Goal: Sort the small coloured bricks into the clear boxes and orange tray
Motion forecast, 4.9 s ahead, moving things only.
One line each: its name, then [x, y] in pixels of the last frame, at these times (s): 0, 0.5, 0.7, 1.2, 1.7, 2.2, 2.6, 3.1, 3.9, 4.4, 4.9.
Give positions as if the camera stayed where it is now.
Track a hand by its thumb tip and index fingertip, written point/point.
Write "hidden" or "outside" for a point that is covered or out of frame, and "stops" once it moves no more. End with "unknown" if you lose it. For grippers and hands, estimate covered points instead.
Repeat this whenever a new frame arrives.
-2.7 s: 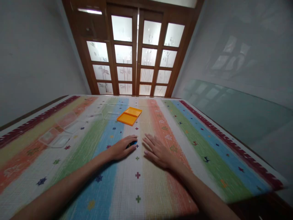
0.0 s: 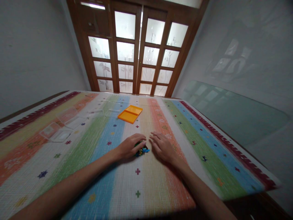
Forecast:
orange hinged tray: [130, 114] [130, 114] [130, 114] [130, 114] [130, 115] [139, 121] stops
medium clear hinged box: [112, 108] [112, 108] [112, 108] [112, 108] [112, 108] [112, 108] [112, 108] [112, 110] [118, 124] [121, 126] [120, 126]
left hand: [145, 144]/[147, 143] [118, 136]/[113, 143] [118, 137]/[113, 144] [118, 138]/[113, 144] [118, 138]/[113, 144] [118, 137]/[113, 144] [118, 136]/[112, 142] [115, 119]/[117, 117] [124, 134]/[124, 136] [124, 136]/[126, 137] [100, 115]/[100, 113]
right hand: [153, 141]/[148, 139] [152, 141]/[148, 141] [153, 142]/[149, 141] [140, 124]/[138, 123] [134, 123]/[133, 125] [145, 132]/[144, 134] stops

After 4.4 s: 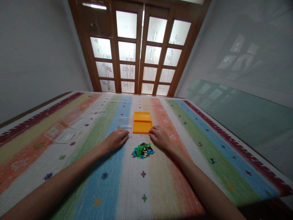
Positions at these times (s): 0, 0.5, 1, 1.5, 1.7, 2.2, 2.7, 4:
large clear hinged box: [98, 108] [99, 108] [100, 121] [102, 130] stops
narrow clear hinged box: [76, 120] [76, 120] [76, 120] [76, 120] [76, 120] [73, 120] [99, 117] [162, 128]
left hand: [128, 137]/[129, 138] [103, 116]/[103, 113] [104, 130]/[105, 131] [107, 142]/[108, 143] [105, 139]/[106, 139] [82, 127]/[81, 127] [96, 125]/[98, 123] [76, 136]/[73, 133]
right hand: [150, 134]/[149, 135] [150, 134]/[149, 135] [151, 134]/[149, 135] [151, 135]/[148, 135] [152, 135]/[148, 134] [153, 133]/[149, 131] [143, 137]/[139, 132] [164, 137]/[163, 140]

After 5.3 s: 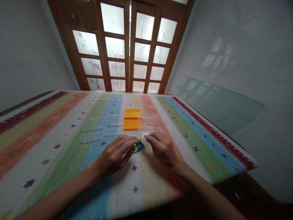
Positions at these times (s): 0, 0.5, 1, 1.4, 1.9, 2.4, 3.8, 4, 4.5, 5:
small clear hinged box: [145, 129] [167, 129] stops
left hand: [132, 148]/[139, 144] [113, 147]/[116, 146] [114, 150]/[116, 149] [113, 149]/[115, 148] [112, 149]/[114, 149] [112, 150]/[115, 150] [114, 152]/[117, 151] [115, 153]/[118, 152] [118, 155]/[121, 153] [122, 155]/[124, 153]
right hand: [151, 140]/[145, 139] [169, 136]/[168, 137] [169, 137]/[168, 137] [169, 137]/[168, 138] [169, 137]/[168, 138] [169, 136]/[167, 135] [148, 146]/[143, 146] stops

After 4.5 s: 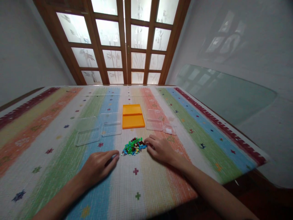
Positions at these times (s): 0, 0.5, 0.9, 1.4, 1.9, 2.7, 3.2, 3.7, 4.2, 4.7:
tiny blue brick: hidden hidden hidden hidden [123, 152] [97, 133] [83, 132] [89, 139] stops
left hand: [117, 158]/[120, 156] [122, 157]/[124, 154] [126, 156]/[126, 151] [125, 156]/[124, 152] [123, 152]/[124, 153] [98, 134]/[97, 136] [85, 132]/[83, 134] [87, 135]/[88, 137] [121, 152]/[121, 150] [125, 155]/[126, 154]

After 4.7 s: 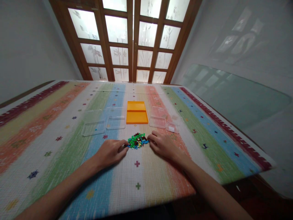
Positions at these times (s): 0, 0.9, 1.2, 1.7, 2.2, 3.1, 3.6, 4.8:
tiny blue brick: [128, 145] [124, 138] [95, 121] [93, 128] stops
tiny dark brown brick: hidden [125, 146] [125, 146] [125, 146] [125, 146] [122, 137] [117, 122] [119, 123]
left hand: [127, 148]/[128, 148] [122, 142]/[124, 140] [94, 123]/[94, 123] [92, 125]/[94, 127] [123, 147]/[125, 144] [120, 139]/[121, 138] [116, 123]/[115, 124] [126, 145]/[126, 146]

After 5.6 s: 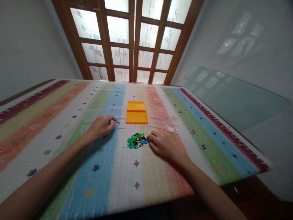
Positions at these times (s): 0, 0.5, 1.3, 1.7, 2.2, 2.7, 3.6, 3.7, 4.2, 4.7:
small green brick: hidden hidden [130, 141] [132, 142] [137, 118] stops
small green brick: hidden hidden hidden hidden hidden hidden [129, 141] [132, 136] [140, 117] [141, 119]
left hand: [116, 123]/[116, 123] [116, 122]/[117, 122] [117, 140]/[120, 141] [118, 140]/[121, 141] [119, 142]/[121, 141] stops
right hand: [151, 142]/[149, 143] [151, 141]/[149, 143] [132, 145]/[131, 144] [135, 143]/[134, 144] [140, 119]/[139, 120] [140, 122]/[137, 123] [132, 142]/[131, 143] [134, 136]/[132, 137] [144, 118]/[142, 118] [140, 143]/[137, 141]

